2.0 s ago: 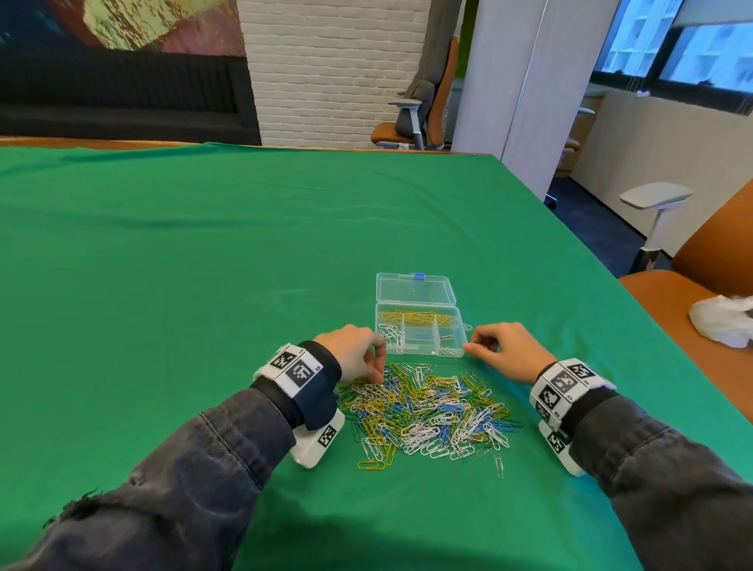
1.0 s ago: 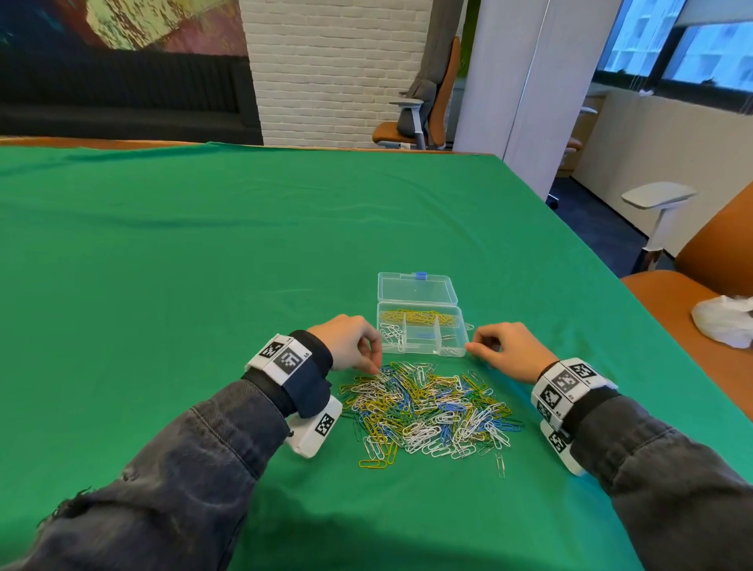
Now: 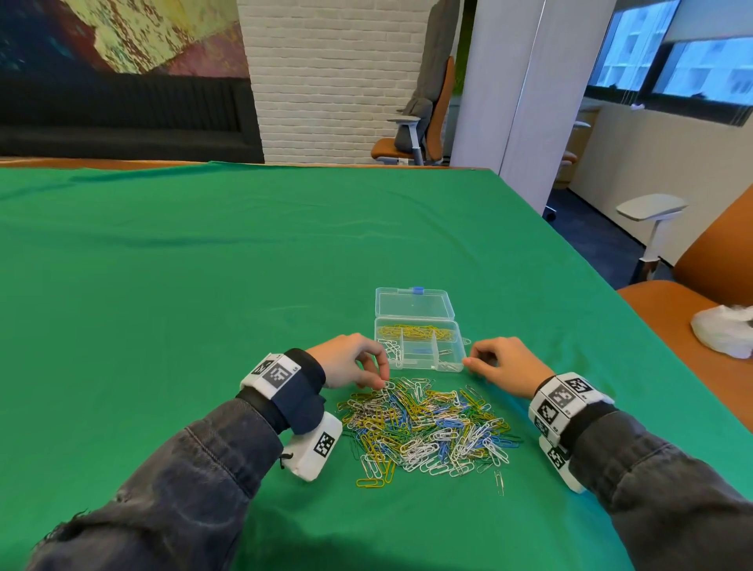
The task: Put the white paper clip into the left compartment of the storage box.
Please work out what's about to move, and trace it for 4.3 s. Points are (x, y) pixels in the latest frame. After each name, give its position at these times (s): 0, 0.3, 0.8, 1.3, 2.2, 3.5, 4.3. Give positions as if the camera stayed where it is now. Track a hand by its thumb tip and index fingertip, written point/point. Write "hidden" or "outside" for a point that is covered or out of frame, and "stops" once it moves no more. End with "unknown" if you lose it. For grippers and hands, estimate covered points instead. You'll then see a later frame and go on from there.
white paper clip: (386, 385) (390, 384) (382, 352) (392, 346) hidden hidden hidden
left hand: (387, 386)/(386, 380) (392, 383)/(391, 384) (383, 349)/(376, 353) (392, 342)/(374, 344) (432, 326)/(429, 322) (392, 370)/(382, 368) (387, 386)/(382, 379)

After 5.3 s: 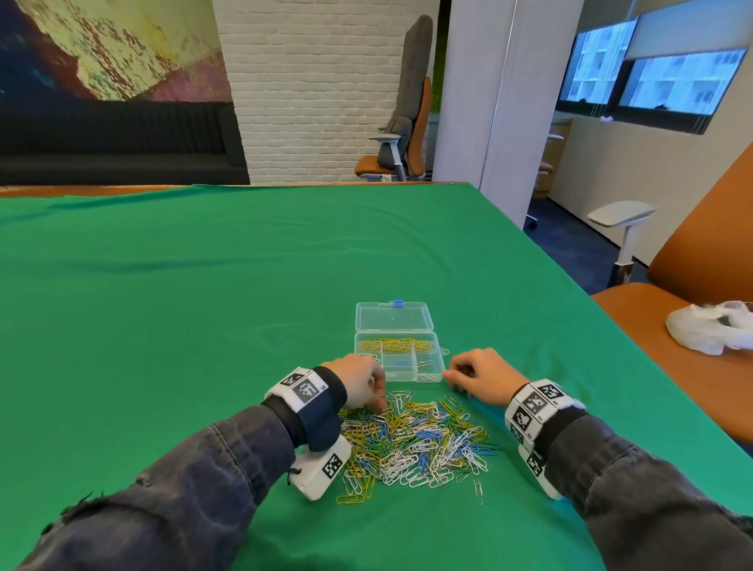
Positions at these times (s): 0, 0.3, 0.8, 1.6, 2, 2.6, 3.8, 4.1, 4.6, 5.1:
yellow paper clip: hidden hidden (384, 400) (386, 401) (407, 342) hidden hidden hidden hidden hidden
left hand: (386, 404)/(380, 397) (385, 412)/(378, 399) (385, 392)/(378, 389) (389, 391)/(377, 380) (406, 336)/(397, 329) (390, 345)/(390, 337) (401, 437)/(389, 421) (390, 414)/(386, 407) (391, 396)/(388, 389) (393, 392)/(389, 381)
right hand: (444, 373)/(454, 389) (444, 372)/(456, 390) (444, 373)/(456, 391) (443, 374)/(455, 391) (443, 374)/(455, 391) (443, 373)/(455, 391) (444, 377)/(456, 393) (444, 376)/(454, 392) (431, 366)/(438, 383) (398, 384)/(395, 385)

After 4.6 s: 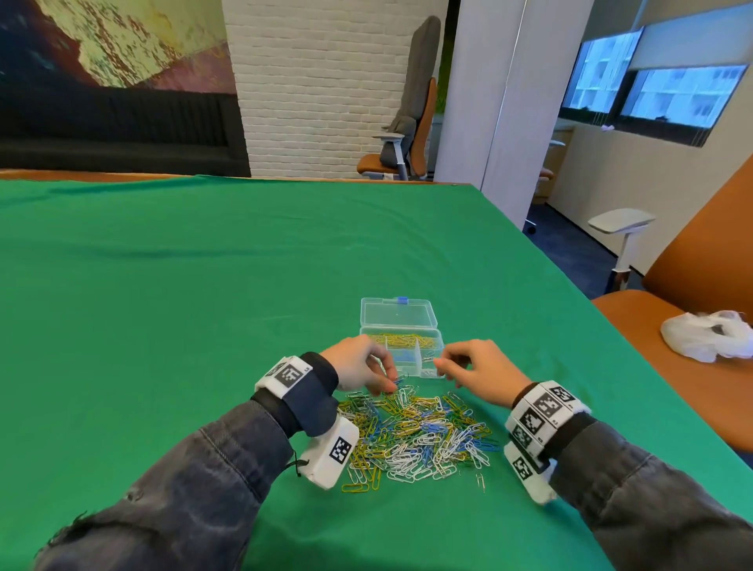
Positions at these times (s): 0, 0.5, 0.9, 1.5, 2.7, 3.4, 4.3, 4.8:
silver paper clip: hidden hidden hidden hidden hidden hidden (398, 382) (433, 343)
blue paper clip: (397, 384) (400, 377) (396, 373) (388, 386) hidden hidden (392, 388) (382, 370)
left hand: (397, 388)/(394, 381) (399, 384)/(395, 373) (394, 379)/(388, 372) (383, 389)/(379, 390) (372, 379)/(364, 369) (371, 379)/(361, 367) (394, 388)/(390, 393) (383, 370)/(380, 379)
right hand: (436, 361)/(443, 377) (404, 377)/(401, 377) (403, 373)/(399, 370) (395, 397)/(394, 387) (390, 423)/(389, 408) (397, 413)/(401, 406) (401, 386)/(400, 374) (437, 352)/(434, 344)

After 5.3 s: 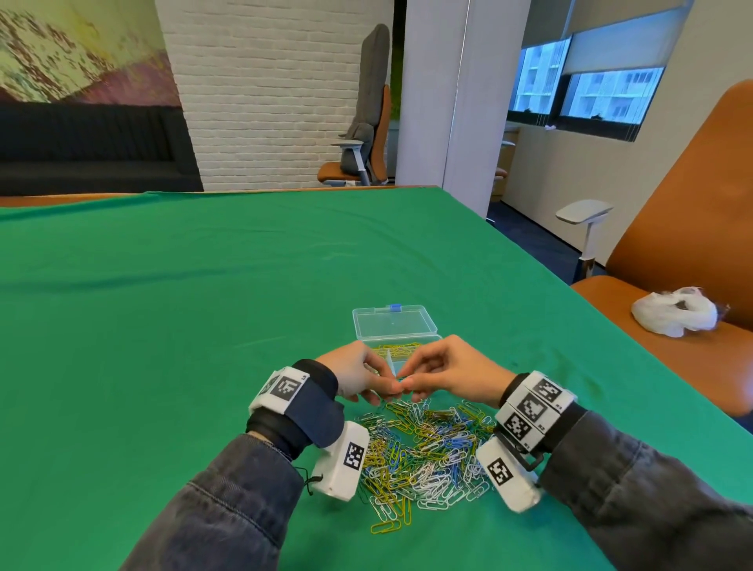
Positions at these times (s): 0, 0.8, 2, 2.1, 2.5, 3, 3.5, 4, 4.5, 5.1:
blue paper clip: (400, 385) (419, 368) (413, 352) (411, 350) (408, 347) hidden hidden hidden hidden hidden
yellow paper clip: hidden hidden hidden hidden hidden hidden hidden hidden (401, 422) (413, 394)
left hand: (407, 386)/(397, 391) (412, 373)/(409, 378) (378, 361)/(372, 365) (380, 363)/(372, 367) (374, 363)/(371, 361) (379, 354)/(375, 344) (346, 401)/(340, 388) (371, 424)/(351, 399) (371, 432)/(368, 416) (367, 408)/(367, 397)
right hand: (403, 386)/(400, 380) (426, 367)/(425, 364) (413, 347)/(411, 356) (412, 348)/(414, 351) (408, 342)/(407, 344) (404, 342)/(408, 346) (398, 387)/(407, 384) (396, 429)/(405, 412) (403, 423)/(407, 417) (416, 396)/(416, 391)

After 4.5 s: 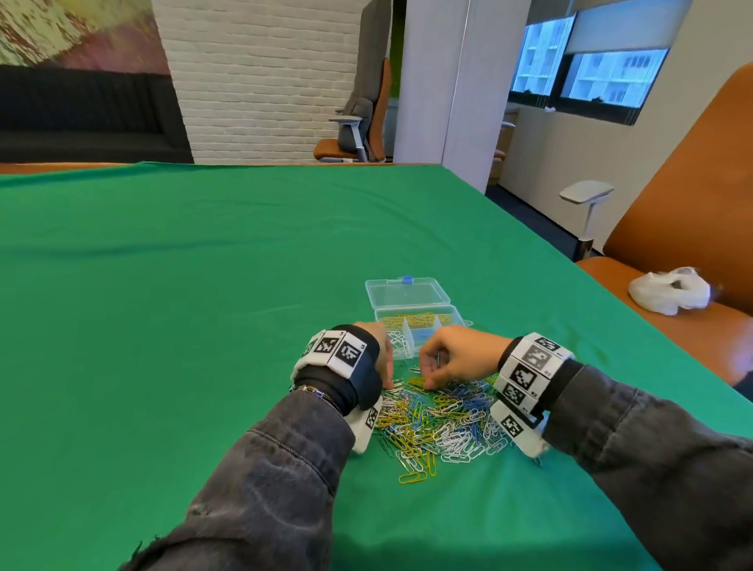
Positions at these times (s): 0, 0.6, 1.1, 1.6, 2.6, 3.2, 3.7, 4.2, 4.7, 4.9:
yellow paper clip: (421, 385) (433, 359) (437, 302) hidden hidden hidden hidden hidden hidden hidden
yellow paper clip: hidden hidden hidden (416, 372) (425, 300) hidden hidden hidden hidden hidden
silver paper clip: hidden hidden hidden hidden (376, 372) (400, 349) (421, 322) (441, 320) hidden hidden
left hand: (391, 394)/(388, 380) (387, 372)/(388, 361) (394, 372)/(396, 362) (385, 365)/(381, 358) (385, 365)/(383, 361) (392, 352)/(390, 335) (391, 349)/(389, 338) (391, 348)/(393, 342) (395, 351)/(395, 330) (398, 344)/(396, 323)
right hand: (423, 386)/(427, 380) (435, 360)/(435, 356) (442, 300)/(438, 300) (419, 373)/(410, 363) (429, 302)/(425, 300) (409, 349)/(407, 341) (423, 319)/(424, 323) (439, 315)/(445, 319) (414, 342)/(415, 340) (406, 344)/(409, 344)

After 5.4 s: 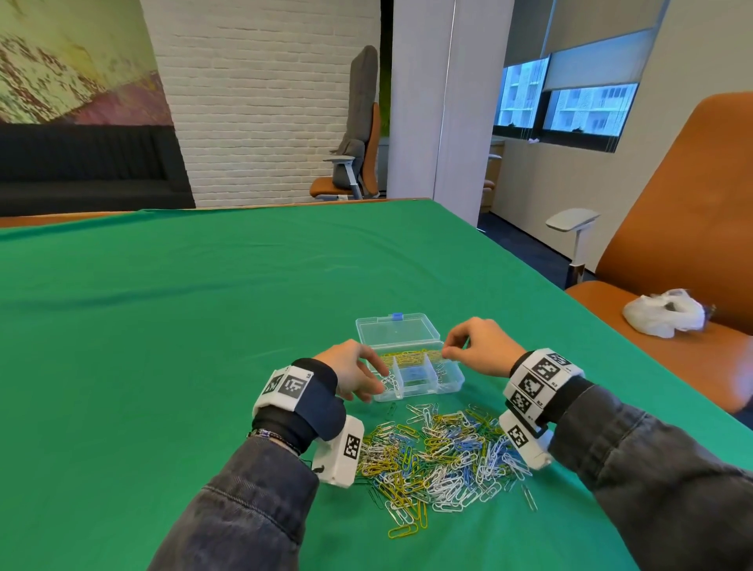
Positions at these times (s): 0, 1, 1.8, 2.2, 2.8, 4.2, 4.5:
silver paper clip: hidden (447, 419) (429, 393) (431, 385) (445, 349) hidden hidden
white paper clip: hidden hidden (432, 397) (430, 391) (370, 377) (405, 358) (392, 360)
left hand: (385, 386)/(386, 375) (390, 396)/(389, 385) (439, 409)/(429, 403) (436, 402)/(427, 401) (372, 379)/(367, 380) (370, 374)/(365, 375) (371, 372)/(365, 370)
right hand: (441, 348)/(443, 356) (445, 429)/(447, 415) (429, 391)/(431, 389) (434, 378)/(435, 383) (446, 350)/(451, 351) (406, 348)/(411, 356) (393, 352)/(392, 354)

